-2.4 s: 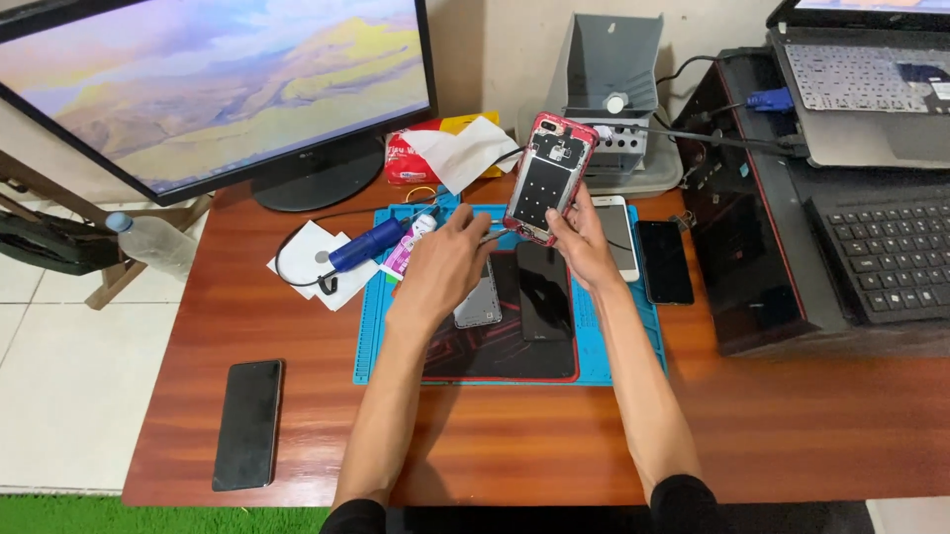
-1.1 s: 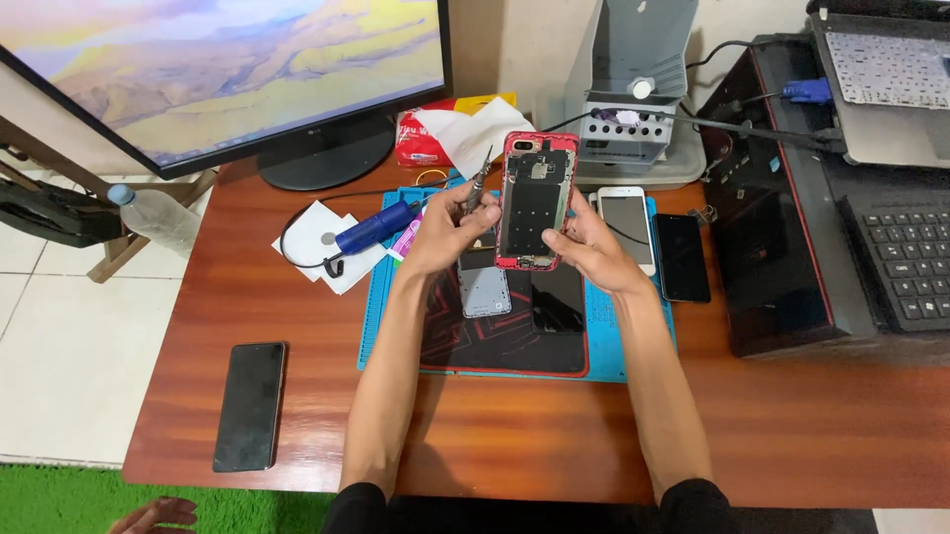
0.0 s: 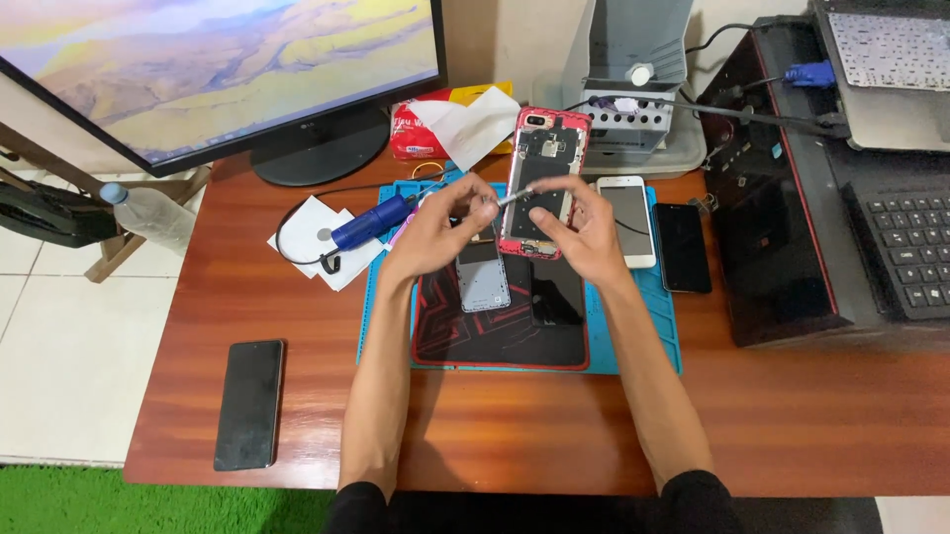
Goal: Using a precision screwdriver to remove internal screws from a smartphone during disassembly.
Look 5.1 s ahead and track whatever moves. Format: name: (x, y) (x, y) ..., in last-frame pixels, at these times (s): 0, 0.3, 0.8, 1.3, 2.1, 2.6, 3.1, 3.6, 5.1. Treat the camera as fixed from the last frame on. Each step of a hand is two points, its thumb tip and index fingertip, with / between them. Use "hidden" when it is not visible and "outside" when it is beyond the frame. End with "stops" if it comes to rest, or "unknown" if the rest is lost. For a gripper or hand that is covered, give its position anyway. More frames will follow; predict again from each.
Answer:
red opened smartphone: (543, 182) (548, 177) (550, 175) (550, 176) (556, 172) (550, 173) (563, 163) (560, 164) (568, 164)
silver precision screwdriver: (502, 202) (500, 211) (500, 212) (501, 205) (487, 208) (489, 210) (459, 222) (459, 221) (489, 212)
grey phone back cover: (481, 270) (481, 270) (481, 270) (481, 270) (481, 270) (481, 270) (481, 270) (481, 270) (462, 260)
left hand: (496, 209)/(499, 206) (499, 213)/(497, 208) (507, 223)/(502, 208) (493, 205)/(500, 210) (487, 211)/(487, 208) (487, 216)/(487, 207) (471, 219)/(467, 223) (469, 223)/(469, 221) (450, 220)/(469, 207)
right hand: (531, 212)/(536, 183) (533, 206)/(535, 193) (534, 204)/(535, 194) (537, 203)/(539, 195) (541, 202)/(541, 195) (533, 200)/(531, 194) (544, 215)/(568, 139) (540, 215)/(564, 140) (549, 205)/(579, 139)

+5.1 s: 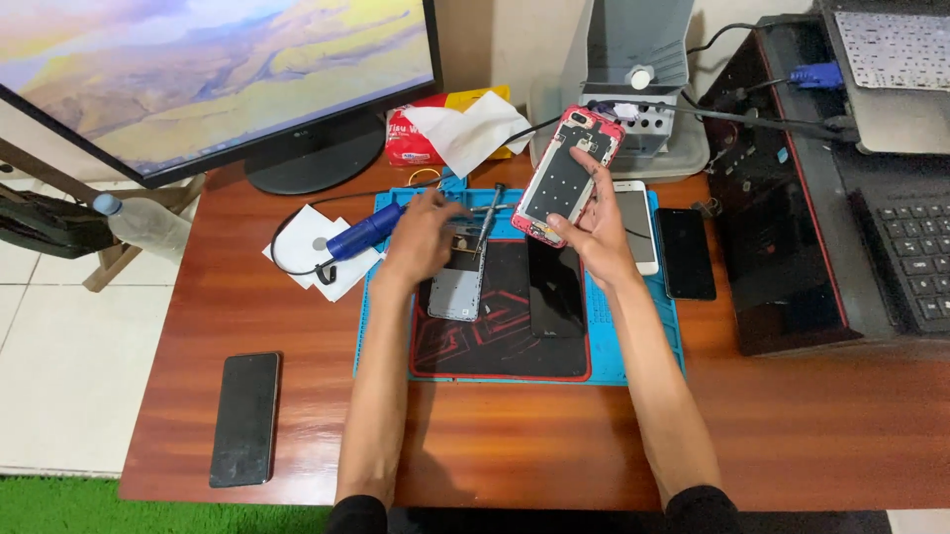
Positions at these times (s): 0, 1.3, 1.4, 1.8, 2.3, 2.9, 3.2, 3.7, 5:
red opened smartphone: (567, 175) (588, 161) (589, 159) (591, 159) (585, 161) (582, 160) (589, 157) (590, 160) (562, 183)
silver precision screwdriver: (487, 223) (468, 210) (471, 224) (479, 226) (479, 227) (484, 226) (496, 223) (470, 214) (479, 214)
left hand: (447, 232)/(467, 218) (458, 218)/(457, 224) (464, 234)/(457, 237) (464, 236)/(464, 237) (468, 243)/(469, 238) (482, 241)/(469, 246) (491, 231)/(474, 247) (450, 222)/(445, 235) (453, 212)/(470, 223)
right hand: (548, 217)/(578, 149) (563, 203)/(656, 122) (567, 203)/(649, 124) (563, 210)/(645, 126) (557, 206)/(639, 126) (554, 211)/(634, 135) (562, 208)/(640, 134) (561, 204)/(639, 132) (534, 236)/(539, 212)

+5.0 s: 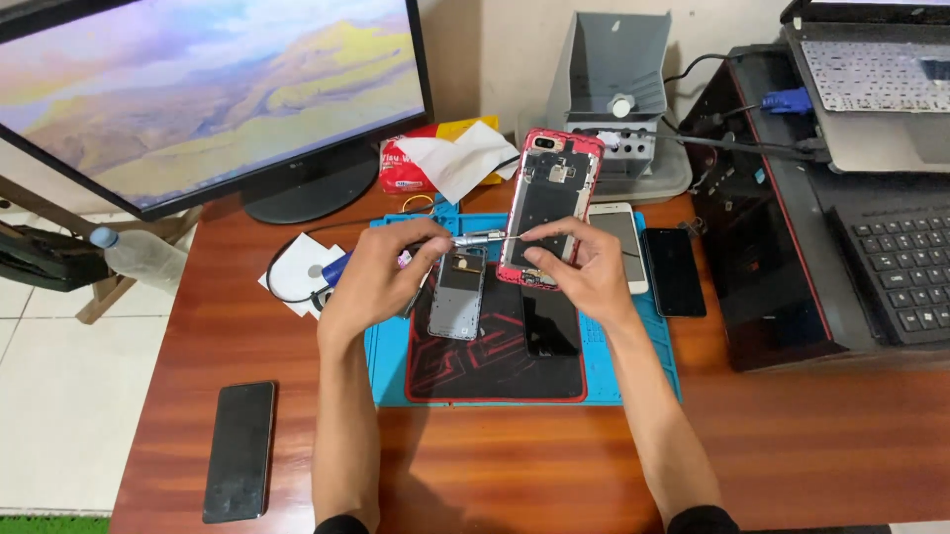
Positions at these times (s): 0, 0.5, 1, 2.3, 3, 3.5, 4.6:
red opened smartphone: (549, 208) (551, 206) (551, 208) (569, 198) (571, 198) (575, 195) (558, 209)
silver precision screwdriver: (469, 240) (473, 248) (468, 253) (473, 260) (477, 256) (486, 251) (489, 254)
left hand: (444, 239)/(461, 249) (455, 245)/(466, 249) (458, 258)/(460, 253) (458, 265)/(460, 269) (471, 264)/(470, 266) (475, 262)/(467, 258) (477, 261)/(484, 252)
right hand: (523, 260)/(527, 237) (523, 254)/(525, 244) (520, 251)/(521, 244) (530, 241)/(550, 187) (534, 237)/(552, 184) (537, 233)/(554, 181) (526, 262)/(530, 239)

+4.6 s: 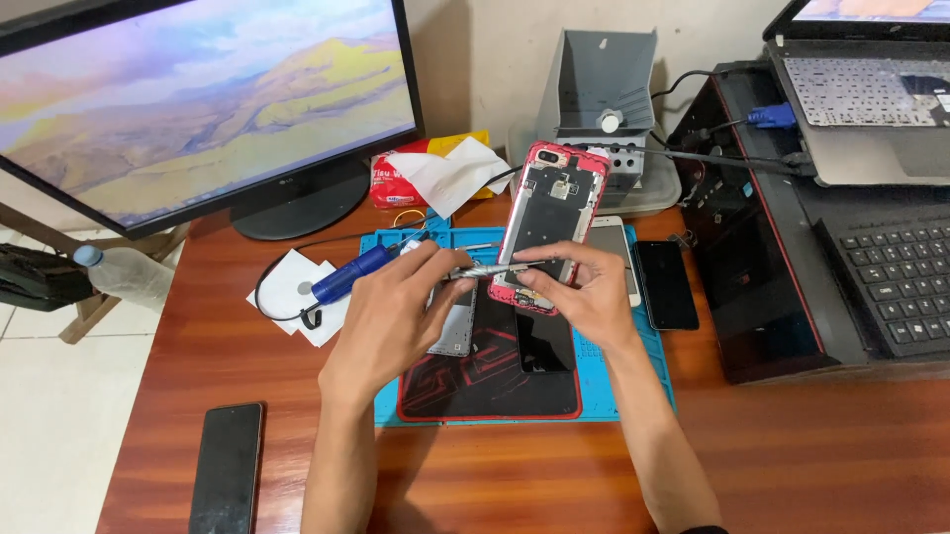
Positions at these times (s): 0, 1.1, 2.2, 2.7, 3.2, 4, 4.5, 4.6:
red opened smartphone: (549, 225) (557, 218) (552, 222) (562, 215) (565, 214) (579, 199) (595, 190) (595, 190)
silver precision screwdriver: (481, 271) (488, 272) (486, 274) (479, 268) (479, 269) (489, 278) (498, 280) (498, 280)
left hand: (468, 279)/(476, 270) (472, 278)/(479, 275) (469, 279)/(478, 280) (460, 272)/(465, 274) (467, 279)/(472, 268) (472, 288)/(474, 286) (485, 289)/(486, 290) (484, 288)/(485, 288)
right hand: (518, 279)/(522, 256) (529, 260)/(528, 255) (525, 261)/(525, 253) (540, 252)/(539, 247) (543, 251)/(542, 247) (558, 239)/(566, 192) (568, 238)/(578, 184) (567, 239)/(576, 184)

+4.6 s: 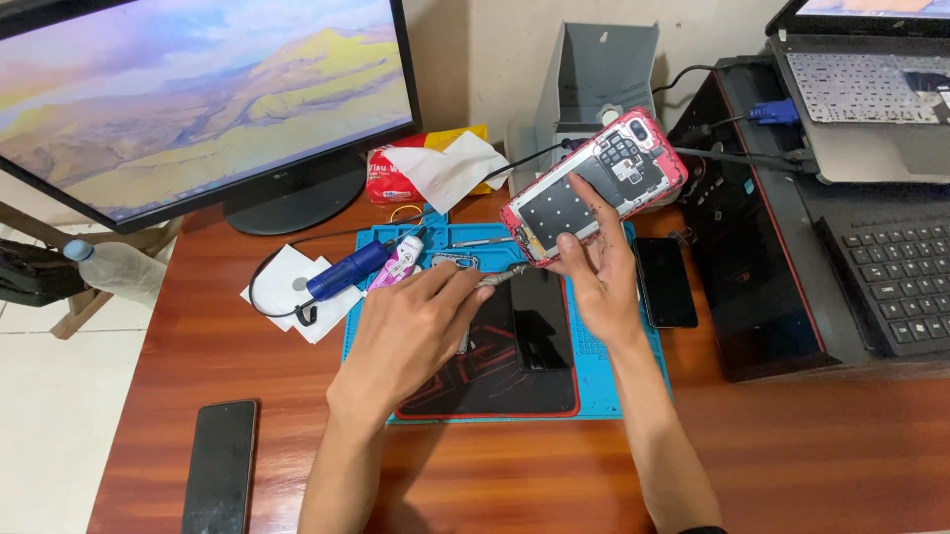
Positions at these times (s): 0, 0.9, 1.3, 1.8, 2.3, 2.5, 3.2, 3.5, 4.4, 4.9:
red opened smartphone: (595, 185) (585, 190) (586, 190) (587, 191) (585, 191) (583, 191) (577, 194) (573, 197) (567, 199) (565, 202)
silver precision screwdriver: (496, 277) (495, 282) (495, 282) (494, 282) (500, 277) (495, 279) (454, 243) (455, 244) (458, 248) (452, 251)
left hand: (481, 285)/(483, 286) (510, 299)/(472, 291) (512, 309)/(488, 265) (507, 301)/(475, 289) (490, 291)/(481, 293) (491, 293)/(477, 296) (447, 253)/(442, 252) (452, 253)/(448, 247) (453, 259)/(444, 260) (452, 260)/(439, 261)
right hand: (567, 235)/(576, 179) (560, 238)/(561, 183) (562, 237)/(563, 184) (562, 237)/(563, 184) (559, 239)/(560, 186) (557, 237)/(558, 185) (554, 244)/(555, 191) (549, 245)/(545, 193) (551, 249)/(537, 206) (547, 251)/(535, 204)

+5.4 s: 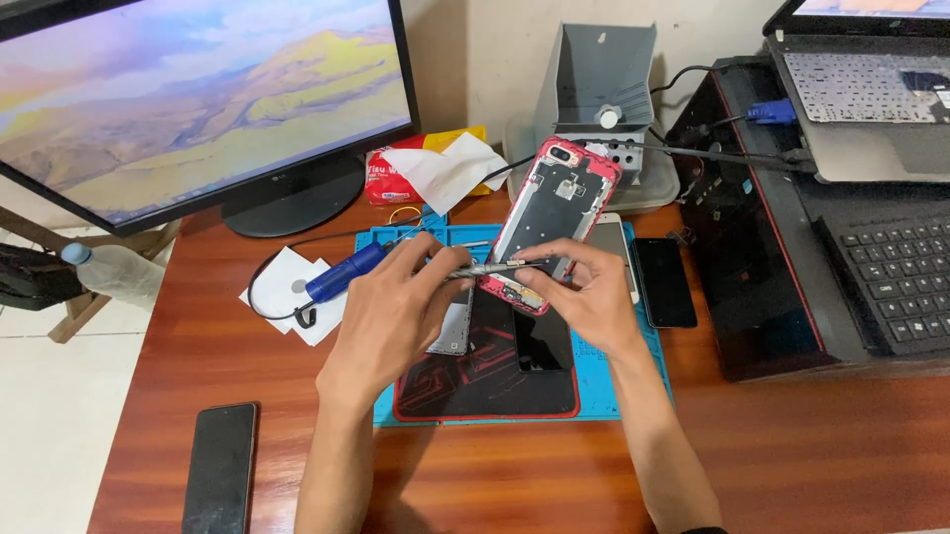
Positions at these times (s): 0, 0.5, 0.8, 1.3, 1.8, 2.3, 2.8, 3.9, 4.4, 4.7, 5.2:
red opened smartphone: (552, 223) (556, 221) (563, 216) (565, 210) (569, 210) (563, 212) (584, 194) (575, 194) (573, 197) (574, 197) (585, 194)
silver precision screwdriver: (481, 270) (486, 268) (488, 267) (486, 268) (482, 270) (477, 274) (489, 280) (495, 279) stops
left hand: (466, 276)/(471, 266) (470, 273)/(478, 268) (469, 274)/(473, 275) (470, 278)/(464, 283) (465, 279)/(460, 281) (454, 277)/(455, 283) (471, 292)/(475, 291) (493, 291)/(472, 294) (483, 290)/(488, 279) (499, 295)/(474, 293) (500, 293)/(483, 284)
right hand: (518, 276)/(521, 254) (523, 262)/(522, 250) (530, 254)/(525, 248) (540, 249)/(534, 248) (543, 250)/(544, 249) (525, 261)/(528, 259) (564, 237)/(550, 195) (558, 238)/(541, 189) (556, 243)/(539, 196) (558, 238)/(541, 191) (568, 240)/(553, 193)

